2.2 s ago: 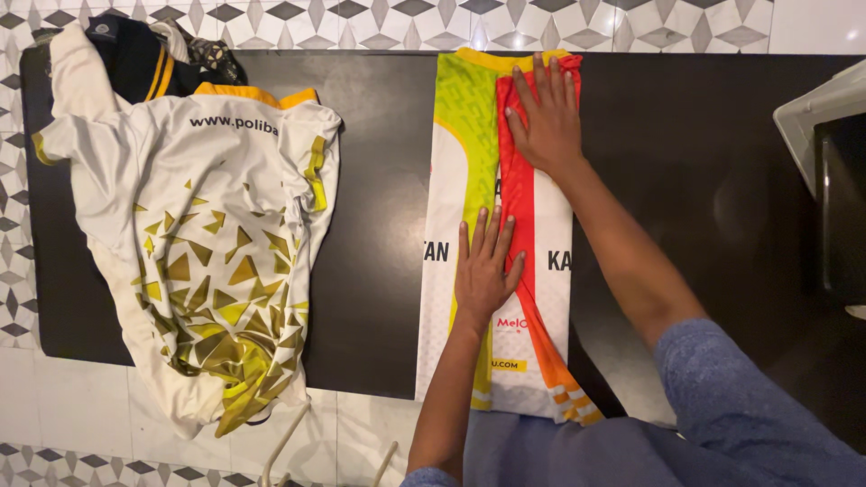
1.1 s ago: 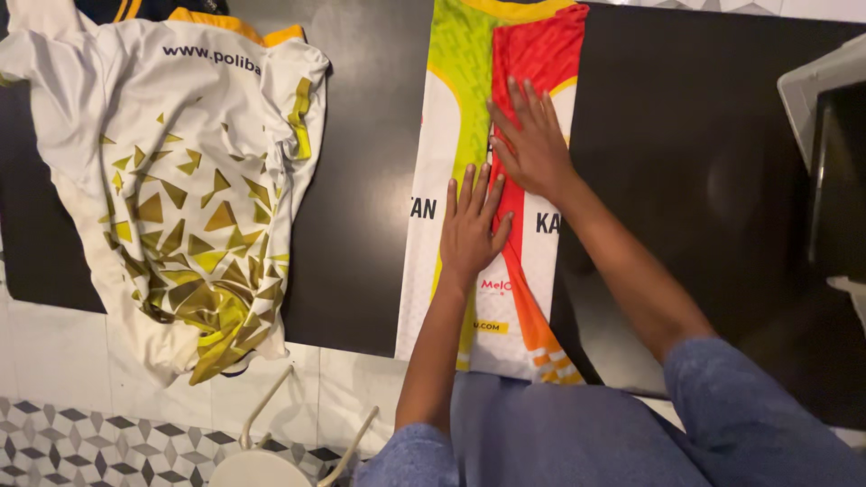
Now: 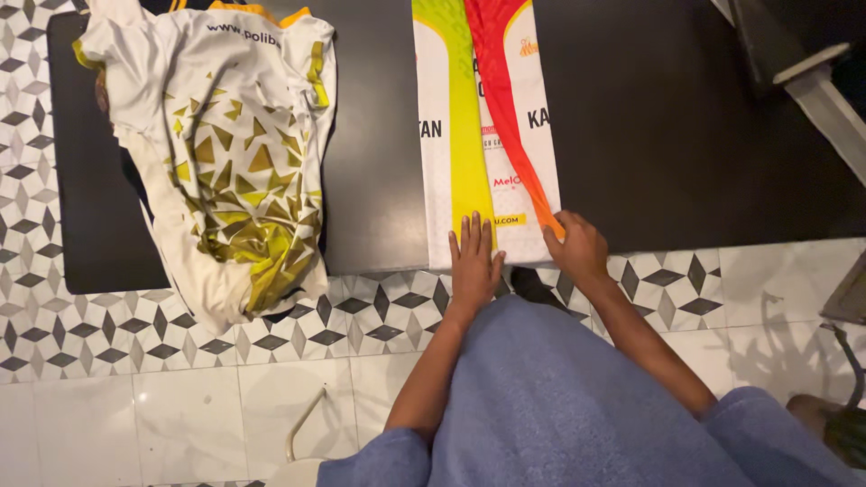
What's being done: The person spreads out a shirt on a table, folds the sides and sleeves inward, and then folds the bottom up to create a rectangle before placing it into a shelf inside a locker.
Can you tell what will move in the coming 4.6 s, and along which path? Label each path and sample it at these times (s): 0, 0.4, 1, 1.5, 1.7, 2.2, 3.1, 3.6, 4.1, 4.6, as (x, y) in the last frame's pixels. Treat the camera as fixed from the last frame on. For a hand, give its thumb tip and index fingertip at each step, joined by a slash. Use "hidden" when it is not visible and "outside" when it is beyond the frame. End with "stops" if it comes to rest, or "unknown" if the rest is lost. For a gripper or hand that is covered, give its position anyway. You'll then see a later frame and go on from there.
left hand: (503, 250)/(485, 219) (509, 228)/(514, 226) (502, 226)/(505, 221) (500, 233)/(490, 225) (496, 234)/(487, 227) (494, 205)/(482, 191) (494, 166)/(480, 152) (492, 150)/(479, 136) (483, 142)/(475, 131) (498, 127)/(490, 93)
right hand: (545, 228)/(554, 217) (522, 262)/(526, 231) (519, 288)/(520, 257) (552, 250)/(565, 240) (550, 252)/(563, 243) (550, 248)/(562, 240) (494, 136)/(505, 128) (479, 66)/(492, 61) (475, 30)/(484, 29) (476, 33)/(474, 9)

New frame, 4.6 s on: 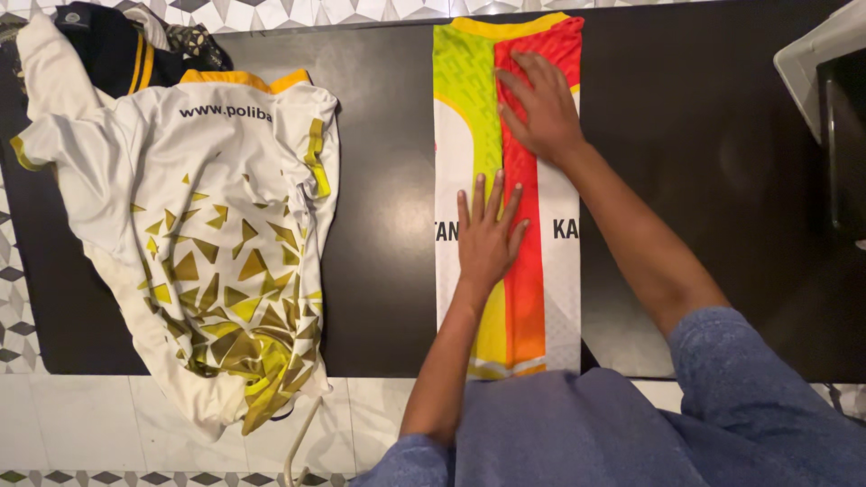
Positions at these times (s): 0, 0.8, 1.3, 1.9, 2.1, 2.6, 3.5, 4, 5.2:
white jersey with red and green sleeves: (507, 203) (502, 201) (501, 195) (498, 196) (499, 203) (518, 214) (510, 248) (511, 219) (513, 243)
left hand: (525, 221)/(517, 183) (518, 219)/(512, 176) (518, 215)/(510, 172) (521, 286)/(504, 246) (521, 293)/(496, 254) (518, 376)/(506, 343) (517, 381)/(507, 375) (498, 372)/(484, 364) (471, 397)/(452, 377)
right hand: (502, 105)/(502, 74) (492, 95)/(496, 37) (478, 106)/(472, 54) (472, 108)/(469, 59) (491, 187)/(489, 145) (533, 355)/(528, 322) (565, 401)/(561, 385) (577, 377)/(592, 366) (578, 382)/(594, 359)

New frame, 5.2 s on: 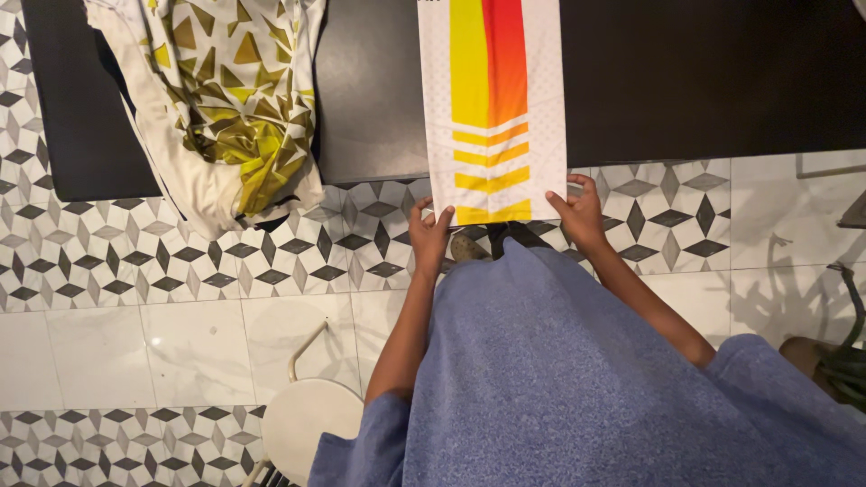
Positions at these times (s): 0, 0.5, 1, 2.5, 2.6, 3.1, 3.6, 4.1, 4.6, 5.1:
white jersey with red and green sleeves: (490, 41) (488, 47) (491, 67) (493, 38) (493, 40) (500, 42) (486, 37) (478, 35) (480, 35) (488, 45)
left hand: (450, 208)/(434, 197) (447, 222)/(449, 216) (451, 242)/(455, 242) (436, 175)/(426, 166) (437, 177)/(426, 169) (508, 155)/(500, 120) (481, 131)/(466, 98) (451, 116)/(427, 85) (441, 122)/(421, 90) (448, 172)/(435, 142)
right hand: (550, 195)/(565, 178) (562, 206)/(556, 201) (571, 225)/(564, 228) (567, 157)/(578, 149) (568, 157)/(578, 150) (519, 157)/(523, 123) (499, 136)/(509, 97) (502, 119)/(517, 79) (520, 113)/(540, 73) (520, 172)/(532, 133)

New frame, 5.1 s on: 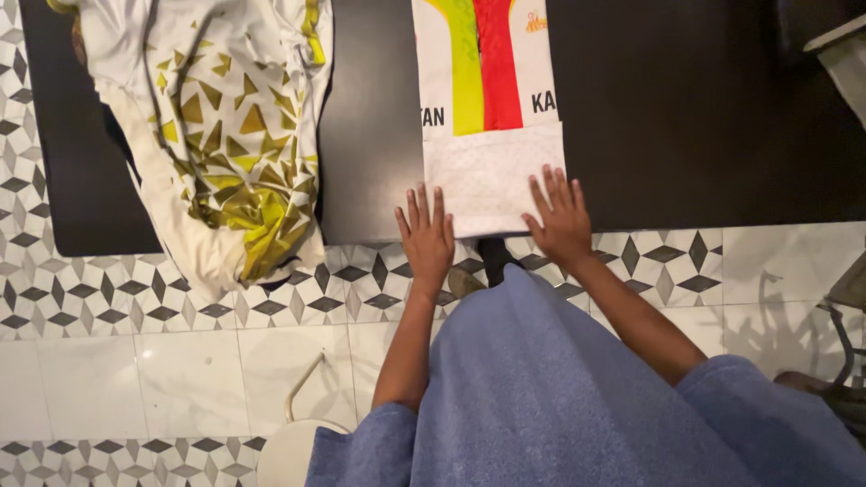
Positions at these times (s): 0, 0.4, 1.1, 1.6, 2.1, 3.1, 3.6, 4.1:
white jersey with red and green sleeves: (487, 92) (496, 98) (491, 98) (491, 99) (493, 118) (486, 117) (481, 116) (478, 131)
left hand: (450, 215)/(436, 187) (444, 239)/(432, 221) (442, 232)/(437, 234) (443, 236)/(443, 226) (443, 259)/(440, 252) (422, 145)/(420, 145) (425, 143)/(411, 133) (471, 180)/(459, 149)
right hand: (523, 214)/(534, 176) (563, 226)/(581, 199) (568, 209)/(580, 203) (571, 222)/(569, 209) (578, 239)/(577, 232) (555, 124)/(555, 118) (556, 125)/(562, 112) (492, 176)/(502, 137)

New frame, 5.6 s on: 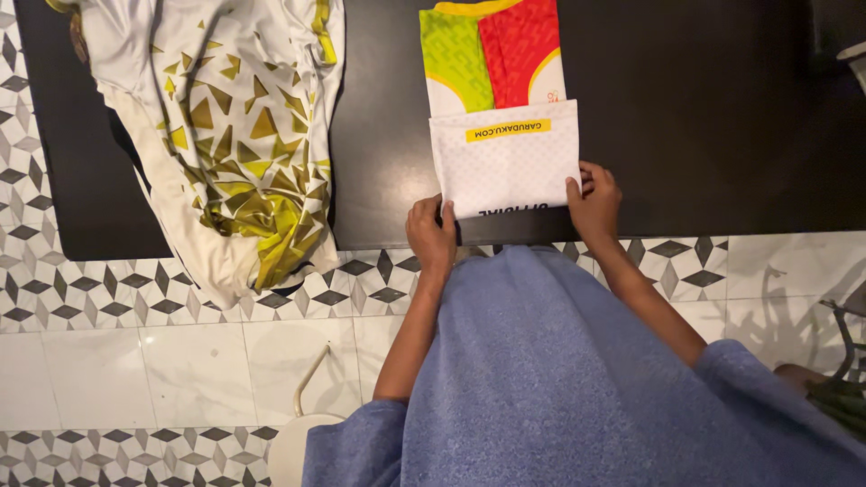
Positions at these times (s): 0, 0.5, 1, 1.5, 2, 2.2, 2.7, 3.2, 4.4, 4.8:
white jersey with red and green sleeves: (499, 111) (504, 110) (501, 107) (502, 112) (508, 121) (509, 124) (505, 138) (504, 147) (490, 140) (490, 135)
left hand: (449, 203)/(441, 196) (444, 209)/(439, 208) (443, 209)/(438, 207) (485, 211)/(474, 178) (459, 230)/(441, 210) (457, 226)/(444, 219) (454, 242)/(447, 223) (455, 255)/(454, 240) (431, 105)/(414, 95) (481, 123)/(475, 88)
right hand: (569, 180)/(578, 165) (579, 182)/(584, 179) (582, 178)/(590, 167) (535, 208)/(539, 172) (576, 211)/(591, 188) (576, 204)/(587, 195) (579, 230)/(577, 208) (582, 237)/(578, 223) (550, 92)/(559, 73) (490, 123)/(498, 82)

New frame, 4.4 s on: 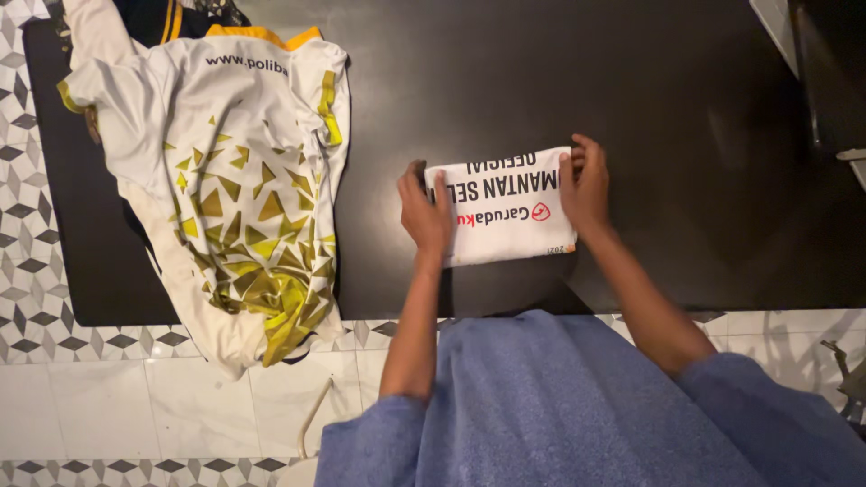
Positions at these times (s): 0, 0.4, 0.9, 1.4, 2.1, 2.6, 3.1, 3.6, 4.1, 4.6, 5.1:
white jersey with red and green sleeves: (502, 207) (502, 202) (509, 209) (511, 219) (548, 237) (633, 226) (684, 186) (691, 183) (651, 196) stops
smoky translucent locker door: (834, 78) (834, 78) (834, 78) (834, 78) (834, 78) (834, 78) outside outside outside outside outside
left hand: (442, 176)/(425, 165) (492, 190)/(485, 157) (451, 224)/(434, 203) (449, 243)/(442, 230) (488, 249)/(483, 233) (576, 221)/(572, 204) (629, 169)/(628, 149) (637, 173)/(636, 146) (614, 178)/(605, 161) (611, 166)/(606, 156) (621, 152)/(612, 146)
right hand: (561, 159)/(569, 140) (502, 190)/(509, 151) (555, 204)/(582, 171) (567, 222)/(581, 197) (598, 259)/(620, 237) (673, 263)/(704, 249) (734, 172)/(795, 155) (729, 167)/(767, 149) (668, 233)/(692, 241) (657, 245)/(663, 248) (677, 239)/(673, 237)

